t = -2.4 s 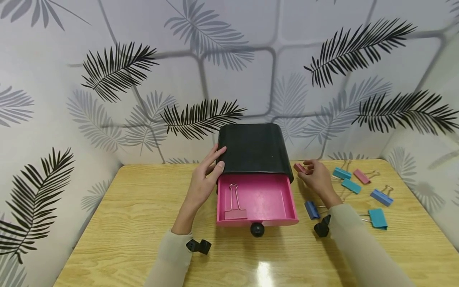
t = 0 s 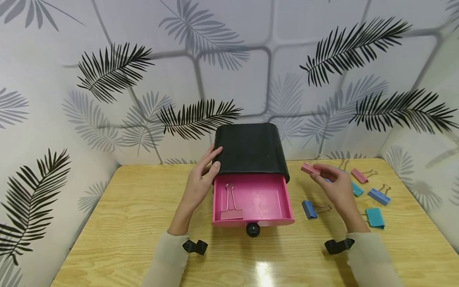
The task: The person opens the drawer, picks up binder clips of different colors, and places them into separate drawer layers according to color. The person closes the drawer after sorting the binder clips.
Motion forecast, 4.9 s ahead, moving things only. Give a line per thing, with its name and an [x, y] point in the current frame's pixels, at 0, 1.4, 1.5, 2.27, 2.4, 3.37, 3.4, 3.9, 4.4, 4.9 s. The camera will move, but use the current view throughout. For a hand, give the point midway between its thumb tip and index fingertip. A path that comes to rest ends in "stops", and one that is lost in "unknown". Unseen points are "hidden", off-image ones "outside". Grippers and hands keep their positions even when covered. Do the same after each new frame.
pink binder clip: [311, 169] [310, 173] [310, 173] [303, 176] [302, 176] [286, 191] [285, 192] [280, 199] [274, 204] [264, 205]
right hand: [307, 168] [310, 172] [310, 172] [306, 176] [305, 177] [293, 193] [292, 193] [288, 199] [281, 202] [270, 203]

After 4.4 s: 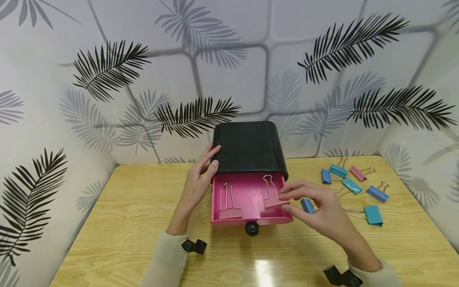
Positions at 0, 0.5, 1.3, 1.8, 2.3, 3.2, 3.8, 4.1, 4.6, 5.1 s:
pink binder clip: [273, 202] [262, 203] [253, 204] [251, 207] [251, 208] [250, 211] [256, 207] stops
right hand: [279, 199] [268, 201] [258, 201] [255, 204] [255, 205] [256, 206] [266, 189] [271, 187] [284, 184] [299, 174]

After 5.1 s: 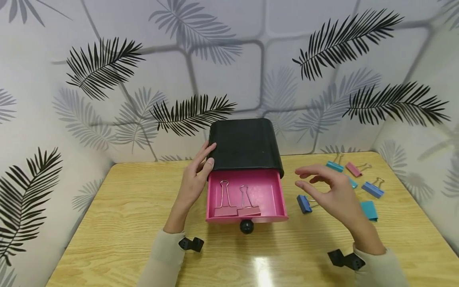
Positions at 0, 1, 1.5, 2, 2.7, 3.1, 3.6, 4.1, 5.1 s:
pink binder clip: [354, 169] [354, 169] [354, 169] [354, 169] [354, 169] [354, 169] [343, 170] [344, 170] [348, 155]
right hand: [293, 177] [315, 168] [321, 162] [334, 153] [345, 155] [344, 161] [343, 166] [346, 168] [345, 156]

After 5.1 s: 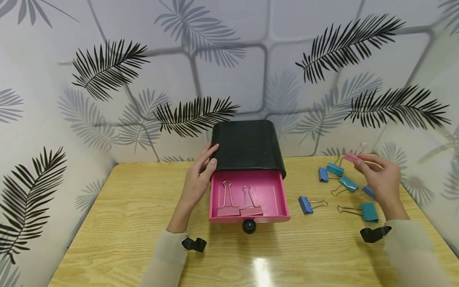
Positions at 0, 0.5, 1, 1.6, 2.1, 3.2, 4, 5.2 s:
pink binder clip: [353, 159] [351, 161] [344, 165] [334, 167] [325, 169] [310, 175] [298, 185] [278, 202]
right hand: [347, 158] [345, 161] [341, 164] [333, 167] [326, 169] [313, 176] [301, 185] [282, 199]

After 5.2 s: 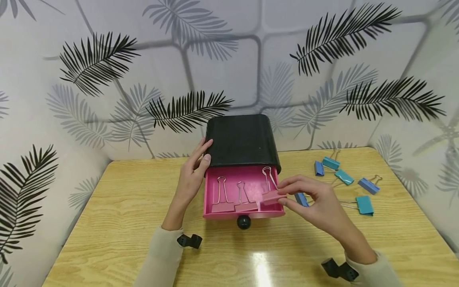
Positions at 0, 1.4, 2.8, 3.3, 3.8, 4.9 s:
pink binder clip: [273, 197] [260, 203] stops
right hand: [277, 194] [265, 201] [267, 197] [267, 206] [263, 221] [246, 224]

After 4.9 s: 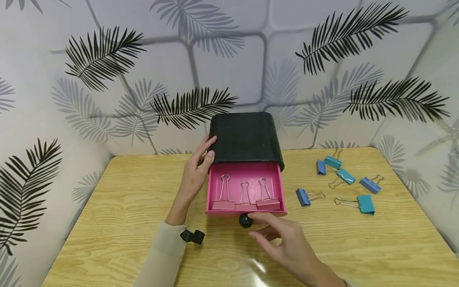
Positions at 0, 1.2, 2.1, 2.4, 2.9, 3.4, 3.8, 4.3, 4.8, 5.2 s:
pink drawer with black knob: [245, 192] [246, 189] [246, 182] [246, 178] [246, 175] [245, 171] stops
right hand: [249, 220] [246, 213] [247, 198] [246, 192] [245, 183] [244, 176] [244, 174] [244, 174] [245, 173] [250, 178]

